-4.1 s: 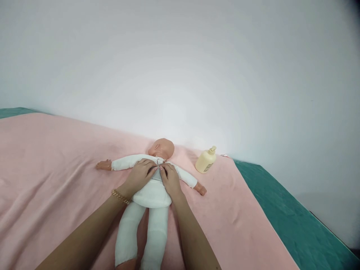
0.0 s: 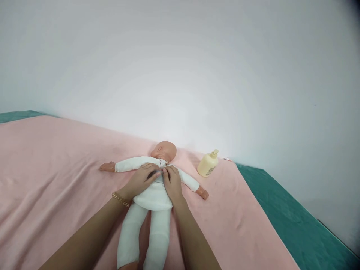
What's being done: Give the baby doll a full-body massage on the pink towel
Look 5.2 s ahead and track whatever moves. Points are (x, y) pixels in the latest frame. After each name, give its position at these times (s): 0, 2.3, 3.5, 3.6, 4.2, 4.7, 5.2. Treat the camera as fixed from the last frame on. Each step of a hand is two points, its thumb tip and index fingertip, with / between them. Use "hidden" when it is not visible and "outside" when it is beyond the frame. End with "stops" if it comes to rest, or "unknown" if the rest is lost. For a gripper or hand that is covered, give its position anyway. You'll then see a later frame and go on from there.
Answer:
left hand: (160, 173)/(162, 171) (154, 185)/(151, 194) (154, 172)/(154, 185) (155, 173)/(154, 186) (153, 170)/(159, 170) (156, 174)/(159, 169) (157, 174)/(159, 168)
right hand: (165, 169)/(161, 172) (159, 192)/(154, 199) (162, 181)/(158, 188) (162, 181)/(157, 188) (166, 176)/(163, 170) (163, 175)/(161, 168) (161, 176)/(161, 168)

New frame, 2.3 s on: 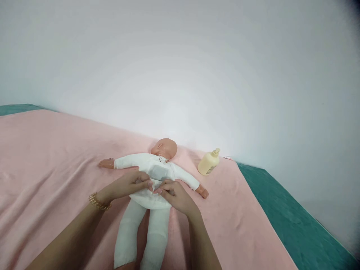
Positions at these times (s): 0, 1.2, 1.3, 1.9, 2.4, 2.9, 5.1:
left hand: (153, 184)/(150, 193) (153, 170)/(153, 183) (155, 171)/(153, 184) (152, 169)/(158, 168) (155, 172)/(159, 167) (157, 172)/(158, 166) (151, 199)/(155, 201)
right hand: (158, 190)/(153, 198) (162, 179)/(157, 186) (161, 180)/(156, 186) (166, 174)/(163, 168) (162, 173)/(161, 166) (161, 174)/(160, 165) (157, 191)/(156, 202)

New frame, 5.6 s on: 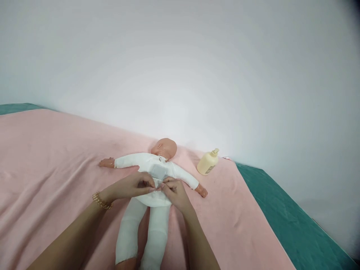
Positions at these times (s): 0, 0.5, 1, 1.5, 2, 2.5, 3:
right hand: (160, 185)/(158, 196) (163, 180)/(157, 187) (164, 178)/(157, 185) (168, 172)/(161, 177) (166, 164)/(161, 170) (165, 166)/(161, 166) (165, 166)/(160, 163)

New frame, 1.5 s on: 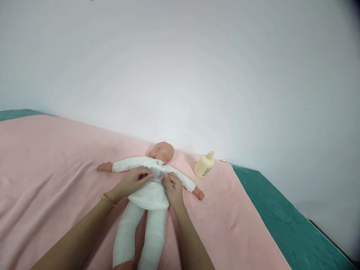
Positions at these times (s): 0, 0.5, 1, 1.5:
left hand: (153, 175)/(152, 181) (158, 170)/(159, 172) (156, 168)/(158, 168) (157, 169)/(159, 167)
right hand: (165, 175)/(158, 180) (163, 168)/(158, 174) (162, 170)/(158, 170) (162, 170)/(158, 167)

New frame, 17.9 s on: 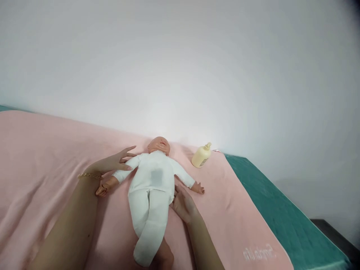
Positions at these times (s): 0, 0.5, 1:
left hand: (134, 166)/(136, 146) (135, 166)/(136, 152) (145, 170)/(148, 157)
right hand: (175, 181)/(168, 181) (162, 229)/(151, 217) (162, 231)/(152, 225)

